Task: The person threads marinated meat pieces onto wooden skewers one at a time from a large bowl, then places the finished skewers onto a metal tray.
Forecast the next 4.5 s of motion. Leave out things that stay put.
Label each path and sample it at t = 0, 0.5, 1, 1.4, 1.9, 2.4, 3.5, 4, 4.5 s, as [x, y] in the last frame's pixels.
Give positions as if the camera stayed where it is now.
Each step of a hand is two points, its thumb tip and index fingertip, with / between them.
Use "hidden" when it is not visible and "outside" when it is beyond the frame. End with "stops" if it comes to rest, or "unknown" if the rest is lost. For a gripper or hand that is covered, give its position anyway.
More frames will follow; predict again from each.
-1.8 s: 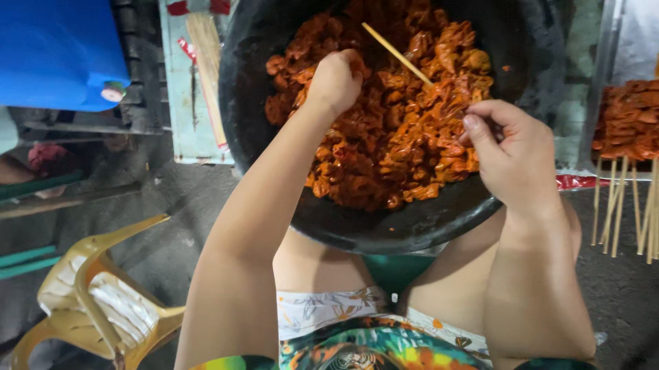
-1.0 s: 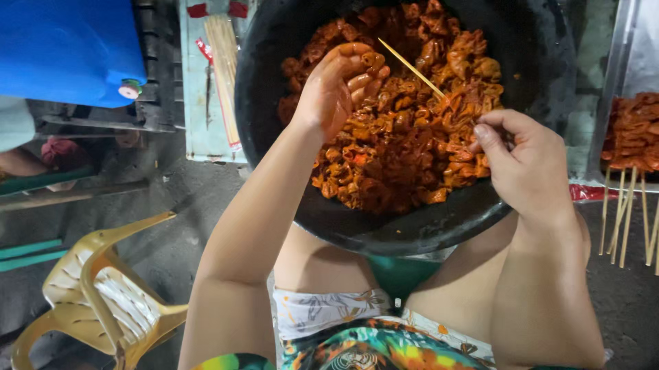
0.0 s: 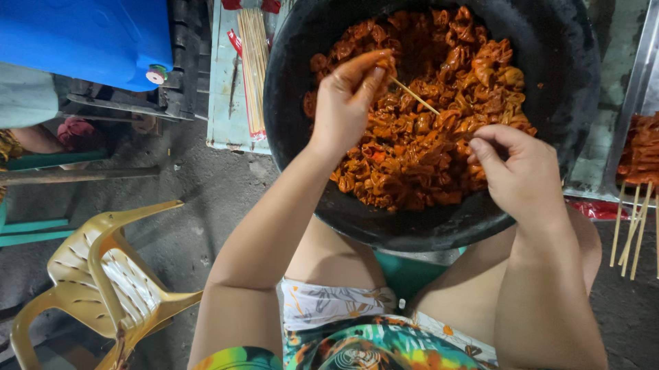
wooden skewer: [441, 115] [429, 105] [429, 106] [431, 96] [493, 87] [493, 85] [463, 89] [441, 106] [433, 120]
orange marinated meat piece: [384, 72] [412, 85] [412, 86] [416, 78] [477, 56] [477, 59] [447, 75] [428, 96] [419, 111]
orange marinated meat piece: hidden hidden hidden hidden hidden hidden [380, 78] [366, 81] [361, 79]
left hand: [383, 71]/[389, 51] [407, 105]/[367, 60] [428, 110]/[417, 79] [427, 93]/[424, 63] [400, 95]/[400, 87] [401, 44]/[410, 24] [371, 78]/[381, 69] [358, 76]/[365, 71] [357, 73]/[361, 70]
right hand: [474, 142]/[474, 138] [458, 138]/[461, 131] [458, 141]/[459, 138] [461, 136]/[461, 128] [508, 128]/[509, 118] [509, 126]/[511, 118] [493, 127]/[492, 119] [480, 139]/[476, 129] [475, 145]/[470, 137]

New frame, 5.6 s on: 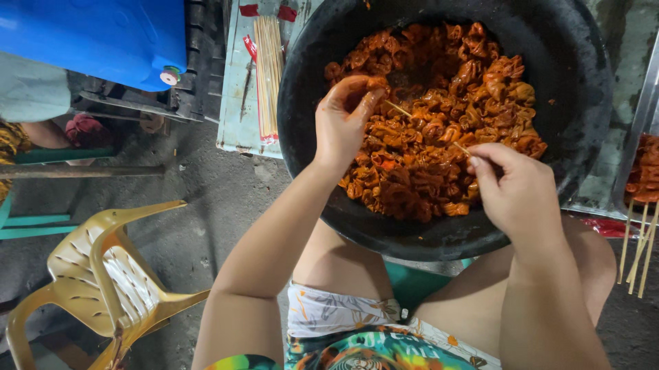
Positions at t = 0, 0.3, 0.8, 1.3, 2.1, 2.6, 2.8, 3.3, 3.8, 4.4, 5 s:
wooden skewer: [432, 128] [429, 130] [431, 129] [431, 125] [429, 126] [485, 98] [479, 102] [460, 113] [448, 115] [441, 117] [437, 117]
orange marinated meat piece: [375, 91] [377, 93] [381, 93] [387, 87] [408, 99] [467, 65] [460, 69] [438, 87] [429, 94] [424, 94] [423, 94]
left hand: [379, 92]/[376, 82] [382, 92]/[381, 86] [369, 85]/[373, 74] [372, 87]/[376, 77] [408, 99]/[414, 90] [373, 113]/[384, 102] [389, 102]/[392, 96] [383, 54]/[389, 50] [392, 64]/[394, 59] [401, 72]/[410, 70] [414, 82]/[417, 70]
right hand: [476, 158]/[475, 148] [467, 160]/[464, 150] [474, 160]/[471, 150] [466, 161]/[463, 151] [459, 156]/[457, 147] [511, 144]/[511, 136] [509, 147]/[509, 140] [497, 152]/[493, 143] [489, 153]/[485, 143] [478, 152]/[473, 145] [470, 156]/[467, 148]

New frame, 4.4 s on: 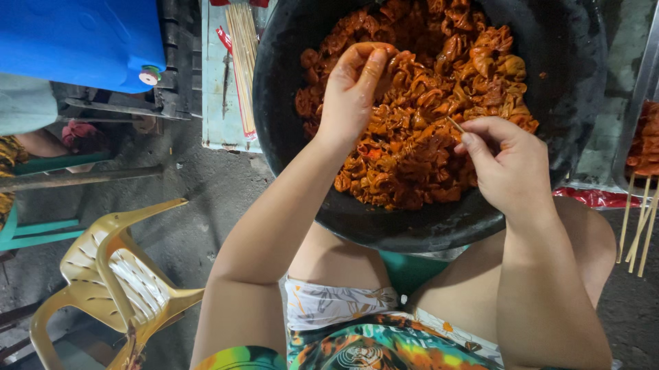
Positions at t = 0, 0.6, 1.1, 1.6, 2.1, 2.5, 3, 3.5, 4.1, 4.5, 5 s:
wooden skewer: [427, 100] [423, 100] [427, 96] [423, 96] [426, 82] [425, 88] [429, 92] [431, 89] [470, 125] [498, 165] [538, 180]
orange marinated meat piece: [383, 60] [382, 57] [381, 44] [378, 46] [394, 28] [390, 37] [390, 46] [388, 36] [445, 60] [497, 92] [535, 110]
left hand: [381, 55]/[392, 51] [395, 65]/[398, 52] [432, 97]/[432, 74] [421, 89]/[425, 77] [398, 72]/[392, 43] [420, 70]/[421, 46] [373, 35]/[384, 31] [366, 147]/[358, 123] [399, 184]/[398, 170] [397, 193]/[396, 180] [390, 188]/[384, 177]
right hand: [467, 134]/[462, 127] [460, 138]/[457, 130] [464, 137]/[461, 129] [459, 139]/[455, 130] [465, 133]/[456, 129] [463, 135]/[456, 132] [465, 133]/[457, 129] [466, 135]/[459, 130] [490, 179]/[478, 164] [493, 232]/[487, 214] [532, 249]/[523, 235]

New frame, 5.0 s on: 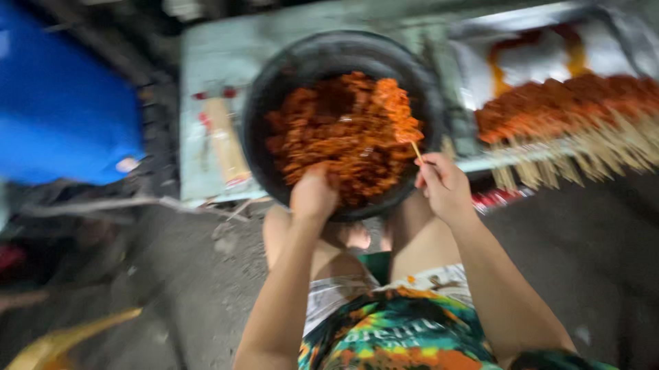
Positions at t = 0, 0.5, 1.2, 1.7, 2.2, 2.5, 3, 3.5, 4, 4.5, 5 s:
wooden skewer: [406, 125] [581, 103] hidden hidden hidden hidden hidden hidden hidden hidden hidden
wooden skewer: hidden hidden hidden hidden [455, 124] [476, 127] [495, 108] [403, 71] [353, 121] [347, 127] [346, 126]
orange marinated meat piece: [387, 90] [568, 62] hidden hidden hidden hidden hidden hidden hidden hidden hidden
left hand: [333, 176]/[327, 173] [329, 176]/[324, 170] [330, 174]/[328, 166] [330, 171]/[327, 163] [332, 171]/[330, 164] [332, 171]/[328, 164] [340, 174]/[333, 164] [313, 136]/[315, 137] [291, 112]/[291, 110] [283, 107]/[287, 107] [290, 108]/[290, 107]
right hand: [423, 165]/[416, 162] [591, 132]/[586, 134] [446, 103]/[446, 96] [430, 114]/[432, 112] [451, 99]/[454, 99] [476, 123]/[474, 118] [469, 147]/[467, 142] [396, 102]/[394, 98] [382, 130]/[372, 121] [381, 136]/[368, 127] [376, 135]/[364, 126]

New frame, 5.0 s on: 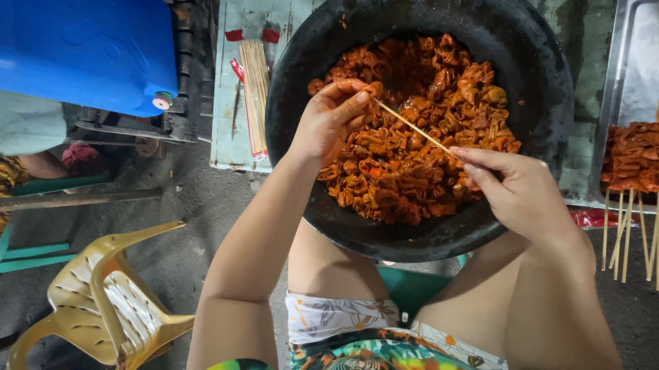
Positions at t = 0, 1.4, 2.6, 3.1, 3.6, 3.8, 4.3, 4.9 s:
wooden skewer: [432, 141] [464, 108] [470, 111] [444, 128] [456, 120] [462, 118] [458, 121] [455, 121]
orange marinated meat piece: [371, 92] [463, 108] [470, 112] [444, 128] [455, 119] [460, 117] [457, 120] [454, 120]
left hand: [362, 95]/[363, 90] [377, 69]/[372, 66] [401, 103]/[399, 94] [366, 91]/[375, 88] [396, 98]/[400, 90] [392, 98]/[399, 91] [380, 96]/[385, 90] [384, 122]/[377, 114]
right hand: [472, 168]/[459, 148] [490, 147]/[484, 128] [497, 148]/[492, 128] [479, 162]/[468, 141] [485, 152]/[477, 133] [492, 151]/[485, 131] [487, 153]/[480, 134] [485, 152]/[478, 132]

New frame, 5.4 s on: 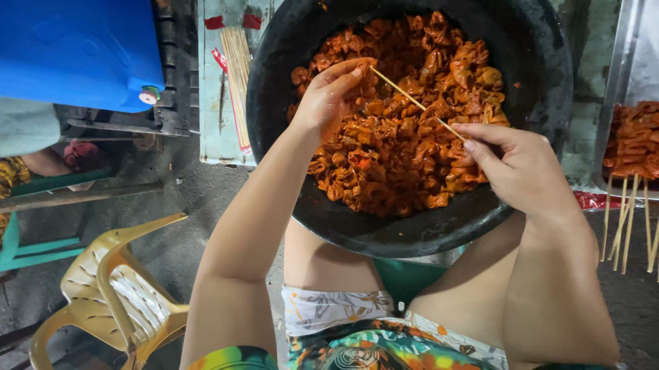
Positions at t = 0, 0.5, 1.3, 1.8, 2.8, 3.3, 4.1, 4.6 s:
wooden skewer: [433, 116] [426, 119] [416, 120] [418, 115] [467, 82] [457, 91] [431, 110] [428, 113]
orange marinated meat piece: [431, 115] [425, 118] [412, 114] [412, 107] [472, 87] [461, 95] [435, 113] [433, 115]
orange marinated meat piece: [364, 72] [356, 67] [401, 102] [403, 95] [463, 70] [450, 79] [424, 104] [421, 107]
orange marinated meat piece: hidden hidden hidden hidden hidden [378, 83] [353, 73] [357, 73]
left hand: [356, 71]/[369, 62] [347, 69]/[353, 57] [403, 113]/[404, 86] [405, 100]/[409, 88] [379, 98]/[388, 76] [384, 85]/[383, 74] [343, 73]/[346, 63] [351, 71]/[350, 65]
right hand: [470, 146]/[460, 125] [464, 147]/[453, 127] [449, 143]/[439, 123] [448, 140]/[438, 122] [493, 120]/[491, 109] [486, 124]/[481, 114] [471, 134]/[467, 124] [467, 136]/[464, 124]

